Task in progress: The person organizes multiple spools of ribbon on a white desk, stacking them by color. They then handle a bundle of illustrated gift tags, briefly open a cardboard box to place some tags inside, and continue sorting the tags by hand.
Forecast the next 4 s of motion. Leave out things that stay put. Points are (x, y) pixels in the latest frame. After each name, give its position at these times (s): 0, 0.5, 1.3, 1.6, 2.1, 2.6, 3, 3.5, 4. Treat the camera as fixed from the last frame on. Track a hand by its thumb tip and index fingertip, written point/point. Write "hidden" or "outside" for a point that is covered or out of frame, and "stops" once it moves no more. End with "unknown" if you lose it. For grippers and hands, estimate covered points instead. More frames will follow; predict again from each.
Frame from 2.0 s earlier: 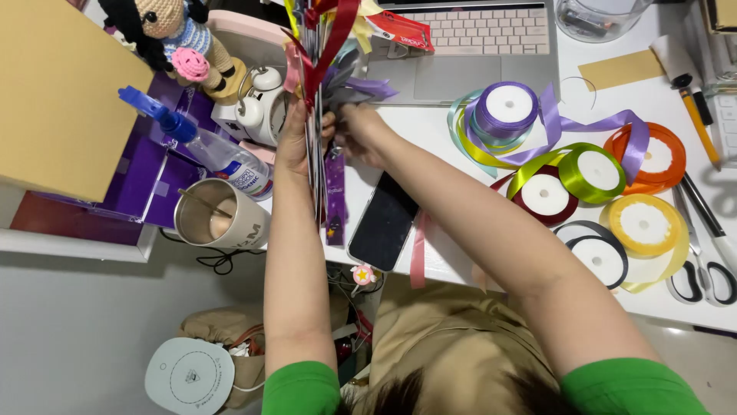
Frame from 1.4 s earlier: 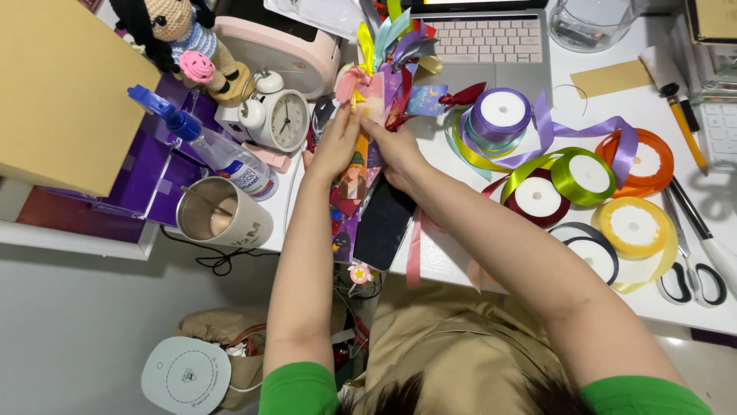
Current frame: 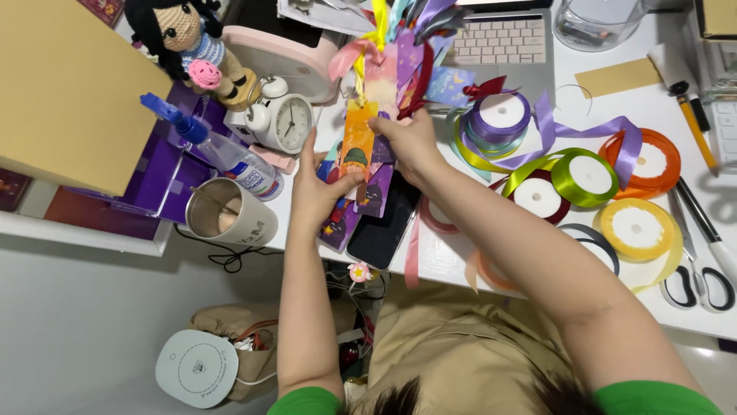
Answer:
bundle of illustrated tags with ribbons: (375, 104) (528, 66) (395, 139) (345, 158) (332, 163) stops
green ribbon spool: (586, 176) (586, 176) (586, 176) (586, 176) (575, 173) (516, 97) (510, 97) (537, 97) (579, 150)
left hand: (362, 178)/(309, 132) (491, 160)/(478, 133) (412, 143)/(388, 121) (349, 157)/(340, 144) (332, 169)/(331, 151) stops
right hand: (367, 121)/(390, 106) (519, 95)/(542, 56) (396, 177)/(427, 168) (406, 177)/(403, 154) (576, 214)/(555, 145) (521, 133)/(495, 61) (517, 208)/(535, 124) (508, 146)/(545, 98) (558, 163)/(587, 90)

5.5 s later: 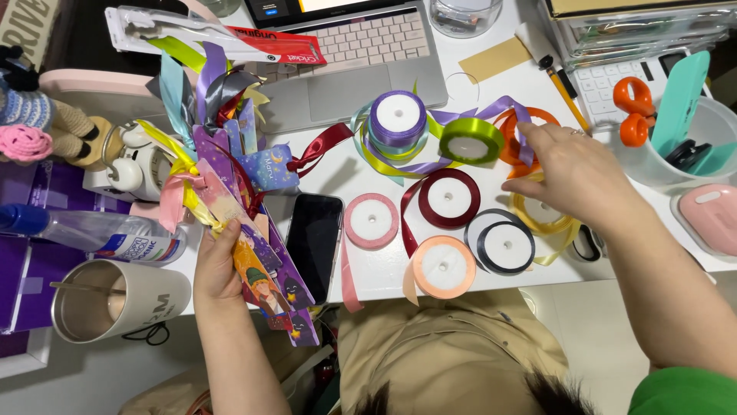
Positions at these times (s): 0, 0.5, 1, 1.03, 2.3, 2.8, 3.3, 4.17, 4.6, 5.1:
green ribbon spool: (471, 141) (458, 135) (487, 141) (487, 141) (394, 111) stops
orange ribbon spool: (529, 137) (529, 137) (529, 137) (529, 137) (529, 137) (517, 130) (508, 126) (508, 134) (506, 136) (494, 136)
right hand: (508, 189)/(521, 125) (462, 150)/(471, 119) (489, 144)/(482, 111) (487, 150)/(487, 106) (412, 140)/(413, 118) (521, 147)/(530, 112) (499, 167)/(520, 92) (544, 165)/(535, 163) (515, 188)/(513, 184) (476, 136)/(488, 124)

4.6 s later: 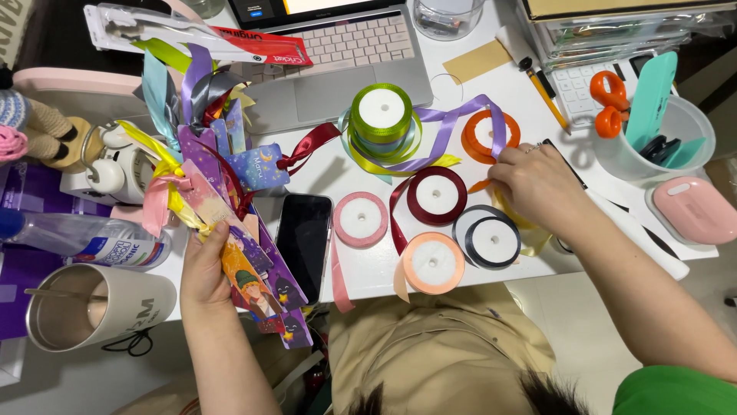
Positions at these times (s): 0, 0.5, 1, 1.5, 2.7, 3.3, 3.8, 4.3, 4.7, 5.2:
green ribbon spool: (381, 111) (381, 111) (381, 111) (381, 111) (381, 111) (434, 95) (557, 53) (493, 147) (485, 155) (477, 141)
orange ribbon spool: (491, 135) (480, 134) (490, 130) (488, 129) (509, 97) stops
right hand: (500, 186)/(498, 182) (462, 136)/(473, 124) (465, 168)/(493, 108) (479, 159)/(475, 117) (414, 107)/(418, 65) (447, 135)/(425, 55) (502, 77)/outside (473, 176)/(484, 120) (486, 193)/(489, 125) (466, 161)/(467, 116)

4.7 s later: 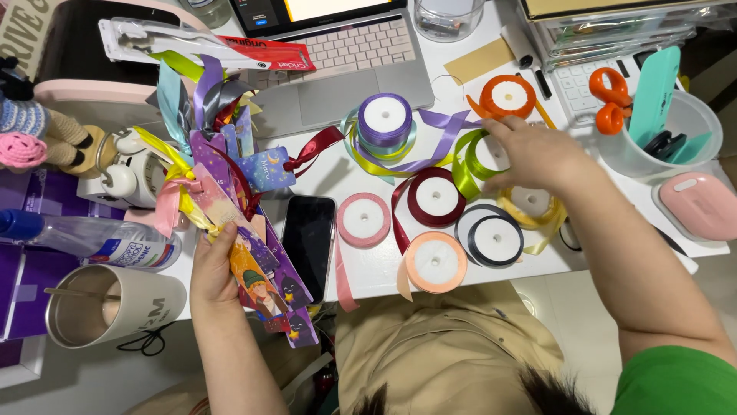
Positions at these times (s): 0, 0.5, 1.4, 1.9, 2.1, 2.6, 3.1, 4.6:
green ribbon spool: (486, 154) (478, 140) (483, 141) (485, 135) (483, 136) (474, 138) (476, 153) (502, 93)
right hand: (487, 192)/(488, 124) (466, 161)/(467, 116) (484, 172)/(477, 171) (532, 143)/(521, 144) (501, 134)/(512, 128) (449, 162)/(473, 107) (475, 180)/(505, 104) (503, 119)/(492, 63)

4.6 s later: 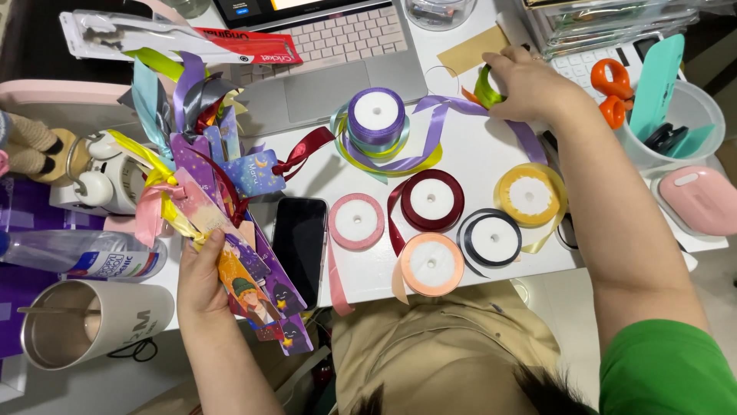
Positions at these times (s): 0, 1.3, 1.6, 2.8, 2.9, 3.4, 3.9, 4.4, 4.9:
green ribbon spool: (497, 85) (520, 83) stops
yellow ribbon spool: (530, 194) (508, 166) (494, 182) (492, 182) (489, 181) (489, 163) (486, 162) (502, 82) (508, 77)
right hand: (499, 112)/(486, 54) (486, 189)/(522, 147) (517, 196)/(481, 148) (526, 206)/(511, 206) (515, 207)/(505, 209) (495, 192)/(498, 192) (475, 191)/(477, 159) (481, 105)/(495, 52) (473, 149)/(480, 97)

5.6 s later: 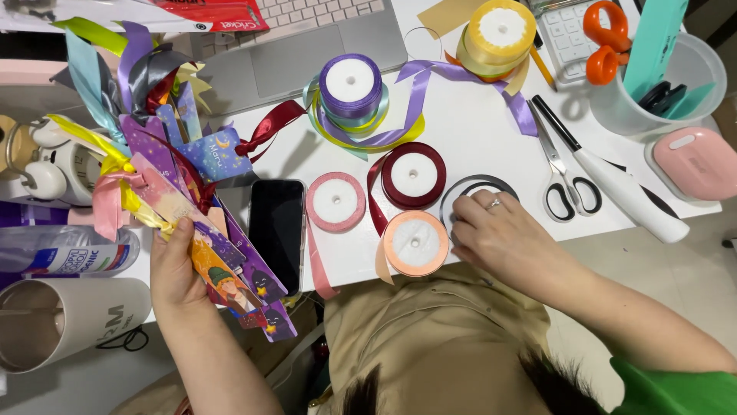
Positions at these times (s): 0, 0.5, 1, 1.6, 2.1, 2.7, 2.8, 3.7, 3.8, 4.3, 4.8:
dark gray ribbon spool: (481, 205) (488, 208) (489, 210) (474, 180) (466, 176) (494, 16) (494, 20) (503, 19) stops
maroon ribbon spool: (413, 175) (413, 175) (413, 175) (413, 175) (413, 175) (413, 175) (413, 175) (439, 149) (450, 137) (455, 136) (456, 128)
right hand: (457, 252)/(469, 239) (462, 254)/(475, 255) (522, 236)/(523, 239) (515, 165)/(508, 165) (440, 217)/(459, 138) (488, 51)/outside (485, 49)/outside (438, 173)/(410, 137) (420, 181)/(404, 151) (391, 192)/(384, 191) (405, 164)/(417, 164)

